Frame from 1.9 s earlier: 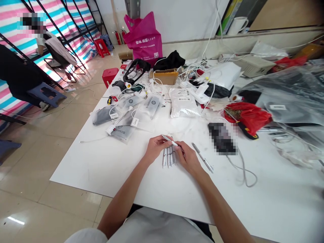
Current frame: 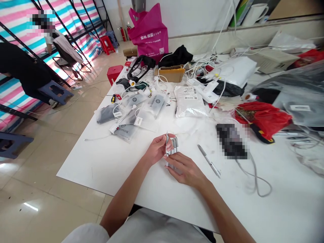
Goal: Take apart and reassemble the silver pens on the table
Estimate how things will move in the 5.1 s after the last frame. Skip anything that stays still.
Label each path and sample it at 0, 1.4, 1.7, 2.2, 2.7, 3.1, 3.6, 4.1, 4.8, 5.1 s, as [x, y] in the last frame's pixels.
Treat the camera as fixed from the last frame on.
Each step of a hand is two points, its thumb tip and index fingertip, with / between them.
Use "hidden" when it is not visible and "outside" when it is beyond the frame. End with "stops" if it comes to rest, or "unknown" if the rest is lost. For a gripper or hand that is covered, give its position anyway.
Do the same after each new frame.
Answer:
silver pen: [167, 145] [167, 156] [168, 162] stops
silver pen: [209, 161] [209, 161] [209, 161] [204, 159] [218, 148] [203, 141] [183, 151] [186, 147] [184, 146] [183, 146]
left hand: [167, 136]/[174, 138] [173, 144]/[173, 139] [175, 144]/[175, 137] [178, 150]/[183, 145] [178, 151]/[183, 146] [178, 150]/[183, 144] [176, 143]/[183, 142] [178, 145]/[177, 137] [179, 146]/[176, 144] [178, 143]/[176, 144]
right hand: [170, 167]/[163, 159] [179, 149]/[179, 143] [178, 149]/[179, 143] [204, 160]/[207, 160] [218, 152]/[218, 151] [207, 142]/[202, 147] [185, 148]/[183, 157] [187, 150]/[183, 149] [186, 151]/[184, 146] [186, 151]/[186, 149]

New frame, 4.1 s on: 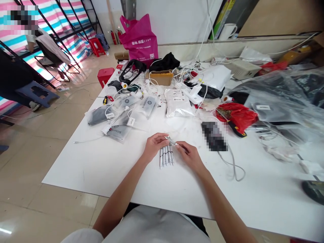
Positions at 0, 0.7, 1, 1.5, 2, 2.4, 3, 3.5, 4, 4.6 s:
left hand: [169, 142]/[168, 135] [170, 143]/[167, 141] [169, 140]/[167, 141] [156, 131]/[158, 129] [157, 131]/[160, 130] [160, 134]/[162, 131] [168, 139]/[169, 139] [163, 135]/[164, 135] [162, 135]/[163, 135] [168, 140]/[171, 139]

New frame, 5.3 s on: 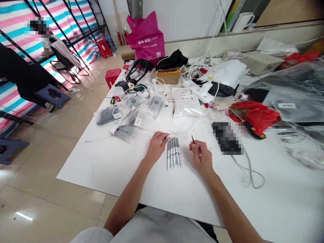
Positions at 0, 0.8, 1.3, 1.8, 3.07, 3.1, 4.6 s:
silver pen: [197, 149] [191, 150] [191, 151] [192, 154] stops
gray pen grip section: [165, 138] [174, 148] [174, 149] hidden hidden hidden hidden
black pen refill: [194, 142] [187, 151] [201, 149] [203, 155] [199, 155] [199, 155] hidden
left hand: [169, 139]/[171, 135] [178, 147]/[182, 144] [179, 149]/[184, 145] [179, 151]/[185, 142] [181, 152]/[187, 142] [182, 152]/[187, 142] [184, 146]/[190, 143]
right hand: [193, 146]/[191, 145] [185, 152]/[186, 151] [181, 152]/[194, 154] [182, 151]/[196, 158] [181, 152]/[193, 157] [181, 151]/[193, 157] [187, 152]/[185, 147]

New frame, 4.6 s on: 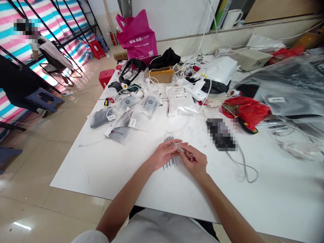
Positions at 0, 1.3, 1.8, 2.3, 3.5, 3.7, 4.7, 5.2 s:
silver pen: [187, 153] [186, 151] [188, 147] [180, 147] [179, 145] [184, 148] [189, 135] [185, 139]
gray pen grip section: hidden hidden [159, 141] [162, 146] [164, 146] [162, 145] hidden hidden
black pen refill: hidden hidden [180, 141] [171, 143] [166, 143] [164, 142] stops
left hand: [178, 146]/[184, 142] [175, 146]/[178, 143] [169, 141]/[170, 138] [173, 146]/[175, 143] [175, 144]/[177, 140] [173, 143]/[175, 140] [172, 142]/[175, 141] [172, 141]/[173, 138]
right hand: [181, 151]/[179, 147] [177, 149]/[180, 145] [183, 145]/[180, 143] [180, 148]/[175, 143] [179, 148]/[174, 143] [177, 148]/[176, 143] [190, 135]/[193, 130] [184, 139]/[182, 140]

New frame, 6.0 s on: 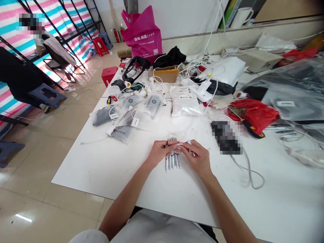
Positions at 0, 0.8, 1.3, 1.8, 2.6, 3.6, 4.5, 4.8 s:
silver pen: [188, 148] [182, 151] [183, 153] [185, 153] stops
black pen refill: [167, 144] [162, 143] [162, 143] [161, 142] [159, 141] [166, 144] [165, 144] [162, 142]
left hand: [178, 145]/[180, 142] [172, 151]/[181, 141] [170, 153]/[181, 141] [171, 151]/[180, 139] [173, 140]/[175, 138] [177, 142]/[184, 140] [175, 141]/[183, 140] [173, 138]/[180, 139]
right hand: [182, 146]/[179, 145] [175, 151]/[172, 149] [176, 150]/[173, 149] [178, 150]/[175, 148] [178, 147]/[177, 143] [177, 151]/[174, 148] stops

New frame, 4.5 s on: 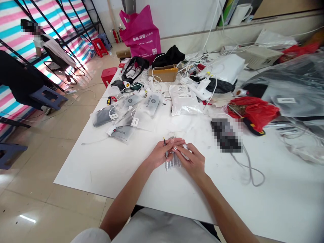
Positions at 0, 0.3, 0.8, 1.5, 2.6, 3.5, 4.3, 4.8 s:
silver pen: [184, 150] [184, 149] [186, 150] [185, 147] [177, 143] stops
left hand: [175, 140]/[182, 138] [172, 137]/[180, 137] [173, 137]/[179, 138] [176, 144]/[181, 142] [175, 141]/[173, 142] [175, 142]/[173, 142] unknown
right hand: [177, 150]/[174, 146] [178, 149]/[176, 146] [178, 147]/[178, 147] [178, 148]/[176, 145] [177, 145]/[176, 145] [180, 143]/[179, 150] [181, 142]/[178, 150] [181, 142]/[180, 152]

